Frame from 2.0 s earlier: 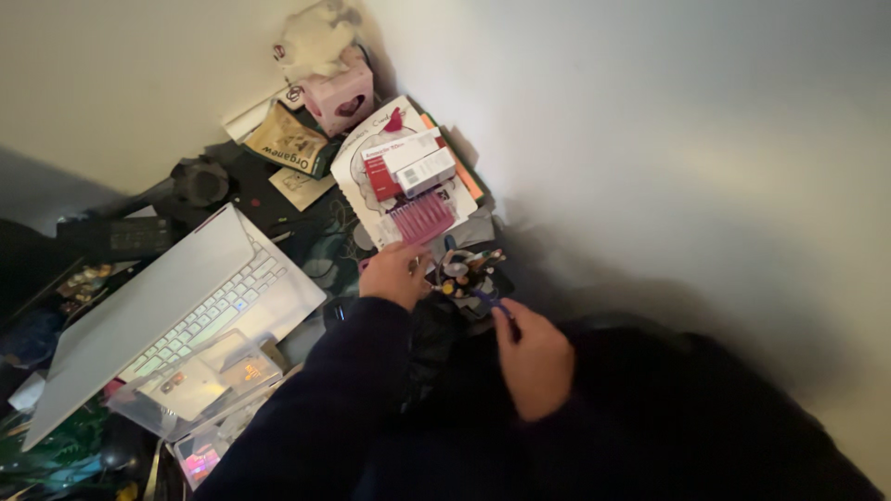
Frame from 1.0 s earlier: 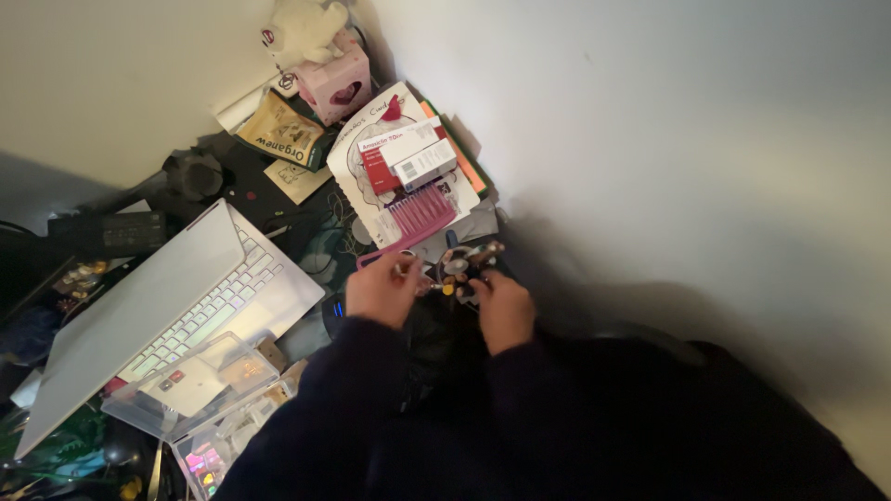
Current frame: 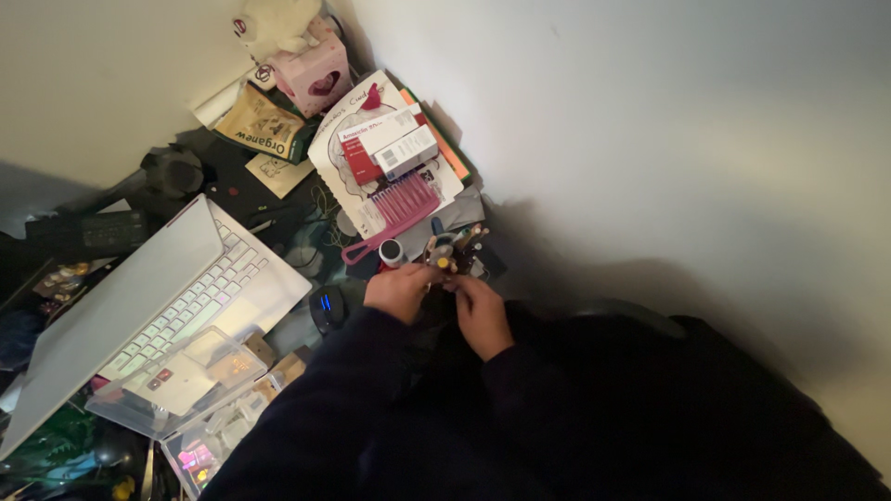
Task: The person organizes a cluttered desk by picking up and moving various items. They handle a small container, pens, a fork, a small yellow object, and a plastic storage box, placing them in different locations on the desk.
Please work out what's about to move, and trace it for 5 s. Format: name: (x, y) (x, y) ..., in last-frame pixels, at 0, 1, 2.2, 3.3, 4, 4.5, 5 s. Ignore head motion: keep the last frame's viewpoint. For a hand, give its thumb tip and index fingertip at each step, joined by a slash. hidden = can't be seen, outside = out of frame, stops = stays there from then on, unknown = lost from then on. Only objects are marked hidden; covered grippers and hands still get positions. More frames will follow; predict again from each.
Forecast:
small scrap of trash: (437, 281) (358, 392) hidden hidden hidden hidden hidden
left hand: (427, 285)/(439, 275) (341, 351)/(353, 382) outside outside outside outside outside
right hand: (461, 288)/(452, 276) (374, 403)/(377, 376) outside outside outside outside outside

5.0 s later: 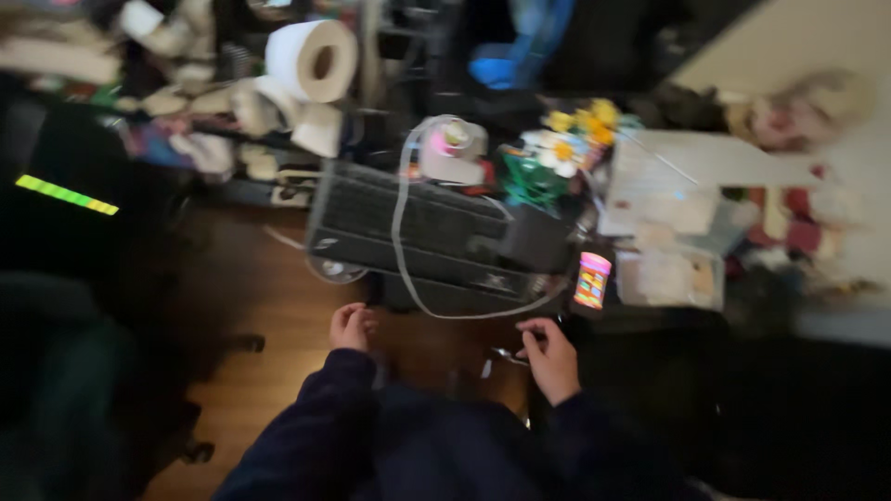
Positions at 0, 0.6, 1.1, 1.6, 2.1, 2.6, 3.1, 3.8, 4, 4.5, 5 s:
left hand: (360, 308)/(359, 304) (522, 309)/(523, 306) (553, 304)/(552, 301) (557, 305)/(557, 302) (555, 305)/(556, 302) (551, 309)/(552, 306) (553, 307)/(552, 303) (554, 307)/(555, 304) (552, 308)/(553, 305) (542, 311)/(542, 308) (539, 312)/(538, 309)
right hand: (526, 333)/(524, 325) (628, 315)/(652, 288) (614, 294)/(629, 277) (621, 290)/(635, 274) (631, 292)/(651, 266) (627, 290)/(642, 267) (636, 287)/(650, 262) (633, 286)/(645, 272) (625, 280)/(647, 271) (609, 273)/(644, 269) (609, 274)/(652, 265)

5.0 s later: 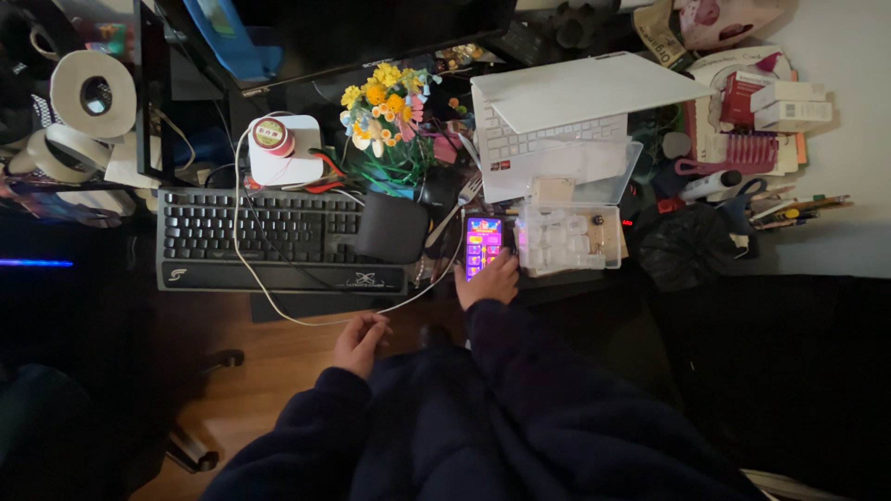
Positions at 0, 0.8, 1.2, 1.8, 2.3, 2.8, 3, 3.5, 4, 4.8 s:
dark gray square case: (393, 228) (401, 231) (383, 263) (338, 258) (325, 243) (336, 246) (351, 239) stops
yellow toy tulip: hidden hidden (420, 230) (420, 230) (420, 230) (420, 230) (420, 230) (429, 202) (427, 239) (386, 268)
left hand: (380, 326)/(383, 321) (379, 325)/(382, 321) (353, 307)/(354, 302) (323, 272)/(327, 273) (307, 258)/(308, 254) (333, 277)/(319, 273) (338, 281)/(306, 276) (369, 271)/(364, 262) (403, 247)/(403, 235) (361, 220)/(364, 189)
right hand: (459, 268)/(507, 250) (417, 249)/(424, 253) (408, 287)/(412, 285) (422, 329)/(415, 322) (469, 346)/(461, 339) (433, 292)/(430, 289) (427, 250)/(427, 244) (427, 206)/(435, 203) (426, 212)/(437, 215) (438, 207)/(436, 227)

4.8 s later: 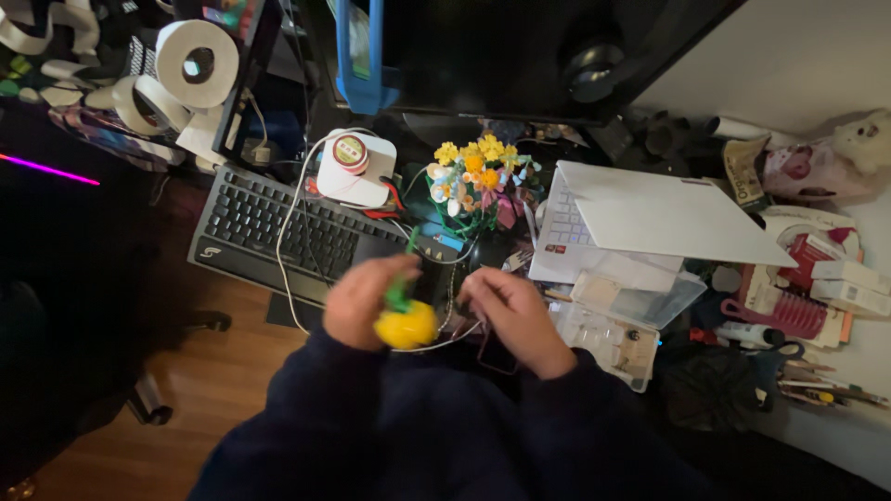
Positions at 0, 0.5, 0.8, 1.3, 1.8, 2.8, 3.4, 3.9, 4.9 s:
yellow toy tulip: (405, 324) (323, 141) (377, 136) (406, 137) (381, 131) (410, 171) (404, 209) (337, 221) (426, 142)
left hand: (397, 283)/(409, 256) (362, 148)/(373, 153) (398, 147)/(402, 152) (403, 155)/(409, 159) (401, 141)/(407, 148) (415, 181)/(420, 176) (403, 201)/(403, 188) (348, 190)/(354, 188) (404, 171)/(382, 152)
right hand: (473, 284)/(465, 301) (466, 266)/(470, 267) (465, 261)/(471, 262) (473, 256)/(478, 253) (470, 215)/(476, 204) (465, 204)/(467, 189) (471, 204)/(472, 186) (465, 196)/(468, 178) (458, 182)/(457, 167)

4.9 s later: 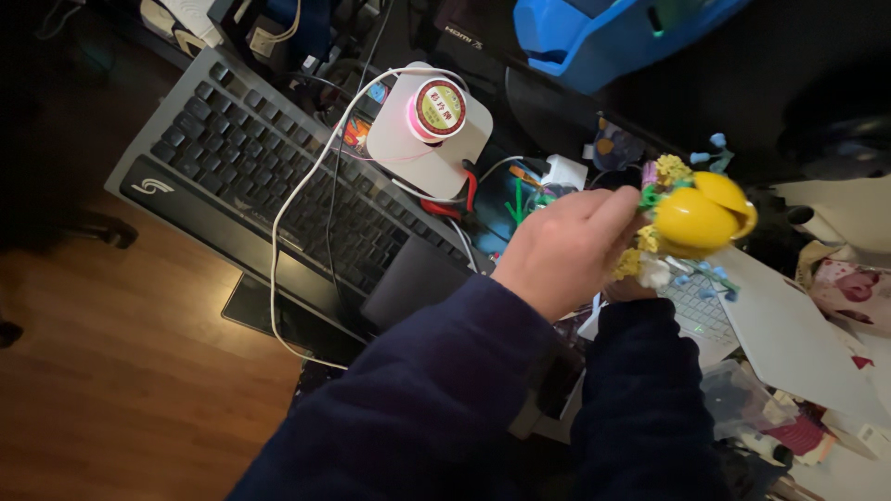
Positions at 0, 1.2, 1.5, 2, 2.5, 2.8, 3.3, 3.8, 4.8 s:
yellow toy tulip: (700, 216) (831, 177) (867, 213) (832, 215) (867, 205) (860, 205) (853, 214) outside outside
toy flower bouquet in green vase: (647, 250) (637, 236) (617, 241) (592, 235) (600, 231) (598, 232) (590, 229) (606, 238) (602, 236)
left hand: (646, 245)/(639, 205) (751, 211)/(744, 198) (766, 229)/(770, 219) (749, 245)/(740, 235) (776, 245)/(768, 228) (772, 241)/(769, 229) (766, 247)/(762, 235) (743, 253)/(742, 232) (679, 396)/(701, 373)
right hand: (590, 222)/(594, 200) (577, 230)/(580, 211) (568, 244)/(570, 229) (555, 257)/(556, 244) (557, 254)/(558, 245) (557, 255)/(556, 245) (552, 256)/(552, 241) (563, 242)/(573, 226) (566, 312)/(594, 294)

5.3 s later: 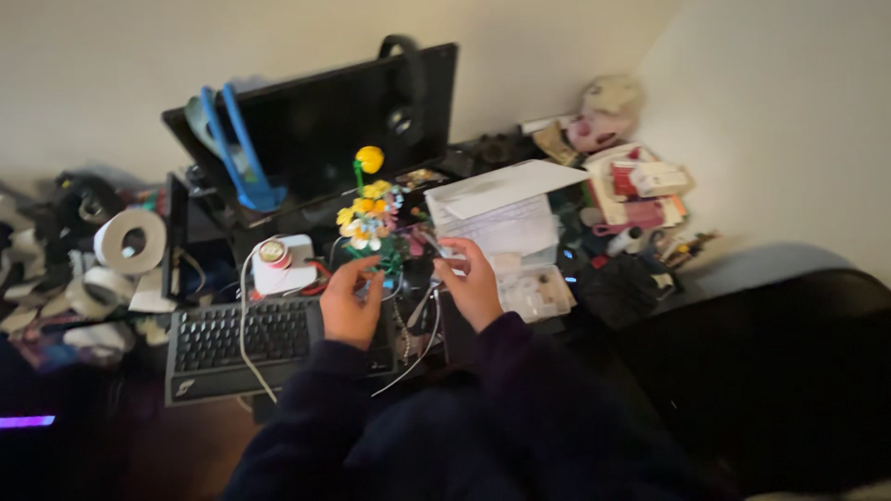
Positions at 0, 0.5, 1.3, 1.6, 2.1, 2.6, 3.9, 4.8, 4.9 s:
left hand: (380, 275)/(374, 260) (512, 304)/(509, 285) (514, 281)/(512, 268) (513, 265)/(511, 257) (484, 318)/(485, 311) (480, 312)/(479, 309) (644, 195)/(639, 153) (542, 271)/(541, 268) (541, 278)/(542, 265)
right hand: (438, 266)/(444, 245) (533, 285)/(542, 265) (606, 242)/(602, 236) (600, 184)/(597, 173) (586, 178)/(583, 170) (583, 189)/(581, 188) (691, 158)/(685, 158) (592, 275)/(595, 262) (596, 271)/(599, 258)

